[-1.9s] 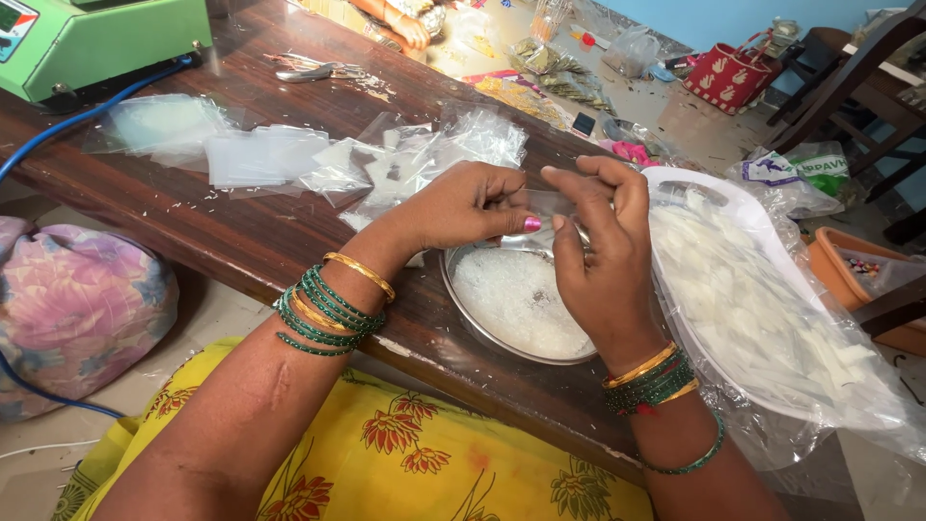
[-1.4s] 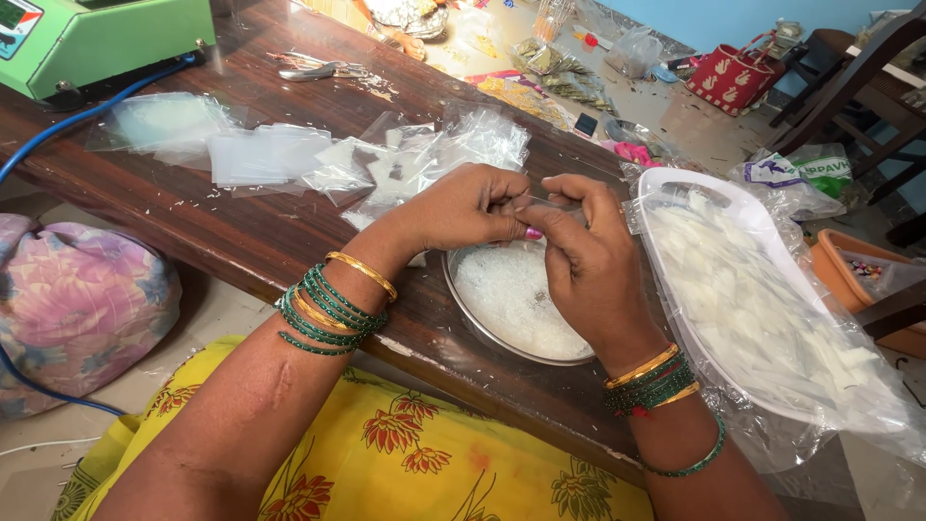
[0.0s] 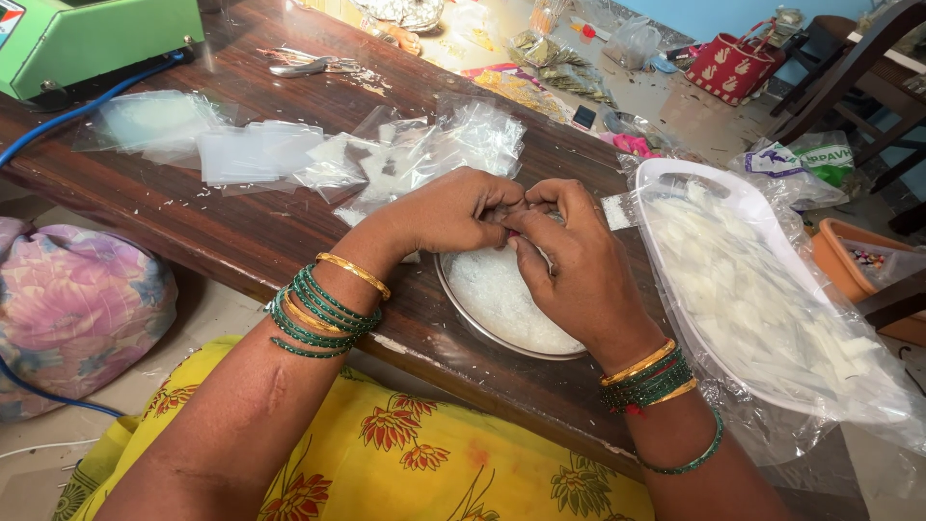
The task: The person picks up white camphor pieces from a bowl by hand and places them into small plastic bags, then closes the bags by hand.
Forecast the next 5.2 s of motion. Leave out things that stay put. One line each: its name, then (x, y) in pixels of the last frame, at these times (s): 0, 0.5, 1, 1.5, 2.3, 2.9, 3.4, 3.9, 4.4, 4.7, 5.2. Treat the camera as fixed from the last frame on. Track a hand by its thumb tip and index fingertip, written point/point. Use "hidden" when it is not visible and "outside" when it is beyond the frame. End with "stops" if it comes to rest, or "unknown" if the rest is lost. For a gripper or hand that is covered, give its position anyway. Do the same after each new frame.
small clear plastic bag: (530, 214) (529, 214) (529, 214) (527, 218) (509, 231) (549, 214) (539, 221) (544, 211) (536, 218) (534, 218) (529, 223)
left hand: (498, 245)/(506, 226) (495, 244)/(503, 225) (496, 244)/(505, 223) (489, 246)/(504, 225) (505, 232)/(505, 223) (529, 207)/(513, 226) (522, 216)/(512, 212) (529, 204)/(511, 199) (527, 223)/(506, 210) (528, 231)/(508, 216) (523, 238)/(504, 217)
right hand: (517, 244)/(513, 219) (514, 248)/(509, 218) (509, 251)/(506, 225) (504, 259)/(504, 232) (500, 265)/(515, 252) (537, 220)/(552, 189) (533, 227)/(546, 220) (541, 227)/(543, 175) (534, 235)/(533, 198) (538, 231)/(534, 207) (531, 237)/(530, 213)

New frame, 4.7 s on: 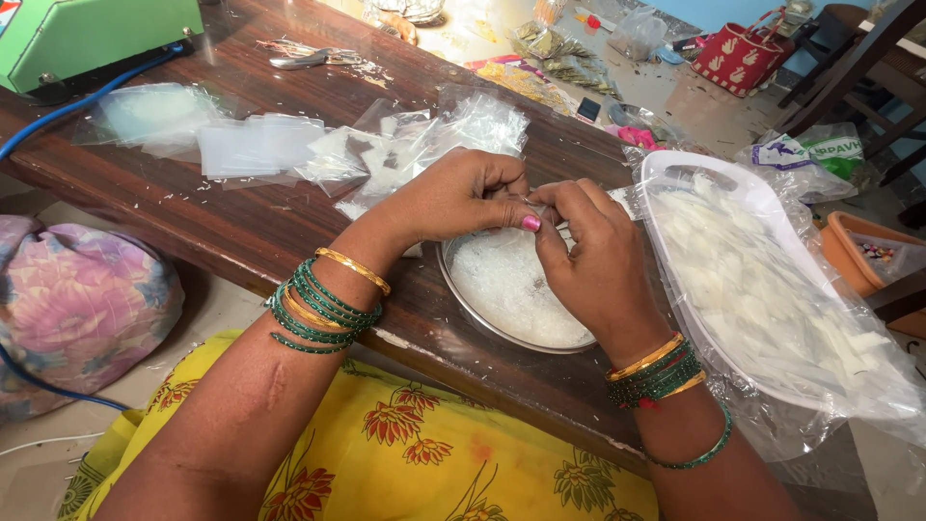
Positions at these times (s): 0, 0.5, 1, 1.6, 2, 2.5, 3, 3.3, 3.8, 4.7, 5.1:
small clear plastic bag: (538, 211) (533, 216) (522, 218) (541, 209) (530, 218) (532, 211) (523, 219) (521, 212) (506, 212) (513, 230) (513, 225)
left hand: (531, 224)/(512, 209) (526, 231)/(508, 210) (524, 241)/(502, 213) (520, 199)/(510, 198) (524, 205)/(519, 213) (518, 202)/(515, 211) (506, 201)/(501, 205) (510, 213)/(505, 211) (513, 245)/(563, 181) (504, 251)/(538, 206) (505, 252)/(532, 213)
right hand: (542, 224)/(537, 200) (535, 230)/(534, 206) (538, 241)/(535, 209) (567, 209)/(552, 161) (546, 219)/(534, 209) (544, 227)/(546, 227) (514, 252)/(525, 218) (519, 264)/(520, 229) (530, 261)/(496, 221) (542, 262)/(512, 222) (544, 255)/(537, 238)

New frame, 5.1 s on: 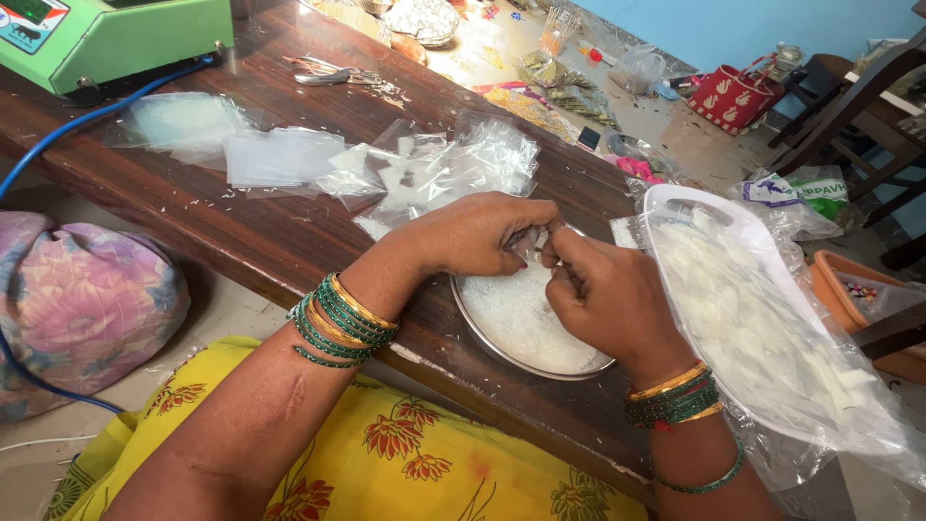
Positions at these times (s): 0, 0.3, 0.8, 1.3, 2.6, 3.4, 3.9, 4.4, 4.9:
left hand: (519, 271)/(548, 235) (518, 271)/(548, 235) (517, 262)/(552, 231) (519, 269)/(550, 230) (518, 283)/(532, 249) (519, 286)/(551, 239) (516, 287)/(550, 251) (517, 288)/(549, 249) (519, 285)/(538, 246)
right hand: (558, 276)/(553, 259) (555, 271)/(549, 259) (515, 355)/(509, 315) (556, 297)/(545, 286) (549, 243)/(545, 230) (544, 253)/(534, 234) (519, 334)/(522, 306) (559, 261)/(558, 247) (558, 247)/(546, 225)

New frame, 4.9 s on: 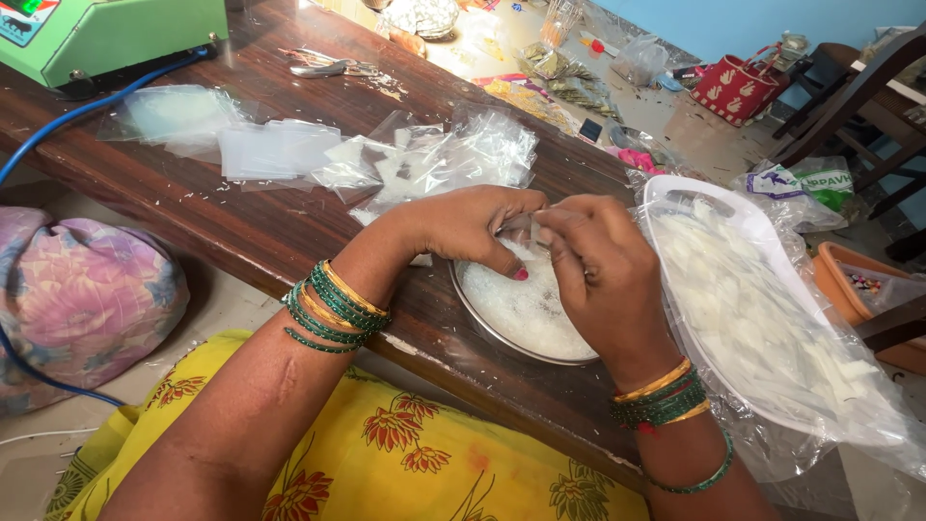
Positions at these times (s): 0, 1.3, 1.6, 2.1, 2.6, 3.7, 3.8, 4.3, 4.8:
small clear plastic bag: (522, 234) (540, 230) (548, 229) (539, 245) (534, 243) (552, 237) (549, 227) (546, 204) (478, 138)
left hand: (518, 277)/(538, 238) (526, 246)/(541, 239) (536, 235)/(537, 246) (536, 258)/(528, 250) (538, 246)/(523, 245) (536, 225)/(535, 223) (536, 220)/(535, 218) (538, 194)/(538, 189) (473, 115)/(462, 114)
right hand: (557, 238)/(545, 216) (529, 249)/(549, 227) (552, 230)/(565, 231) (537, 249)/(543, 235) (537, 243)/(564, 245) (527, 244)/(570, 193) (526, 244)/(596, 164) (544, 240)/(562, 243) (530, 248)/(551, 259)

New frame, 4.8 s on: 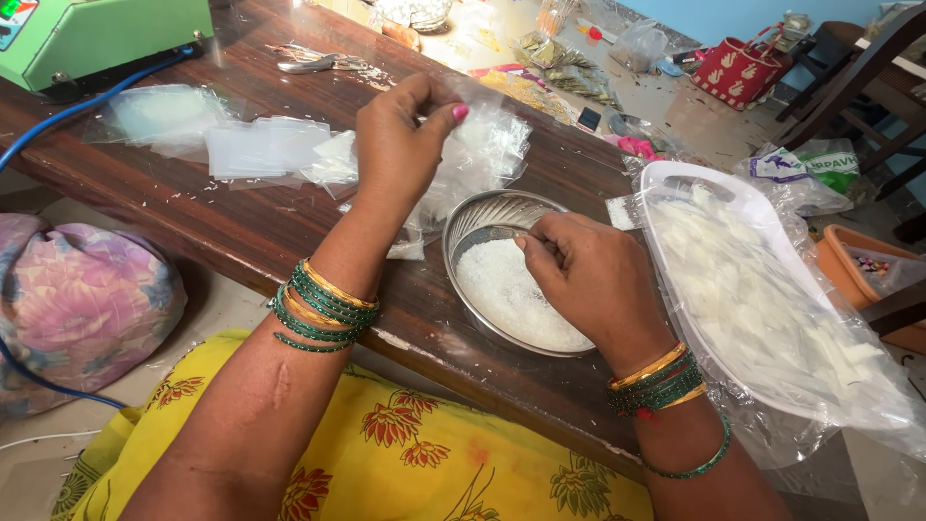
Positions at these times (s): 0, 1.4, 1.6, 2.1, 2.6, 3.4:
small clear plastic bag: (466, 130) (411, 147) (413, 148) (416, 147) hidden hidden
left hand: (460, 107)/(449, 107) (382, 151)/(383, 139) (382, 151)/(385, 143) (398, 150)/(394, 138) (442, 157)/(429, 152) (454, 170)/(433, 163)
right hand: (520, 240)/(542, 251) (513, 252)/(531, 257) (507, 261)/(527, 261) (497, 273)/(513, 268) (494, 280)/(510, 270) (494, 291)/(505, 276)

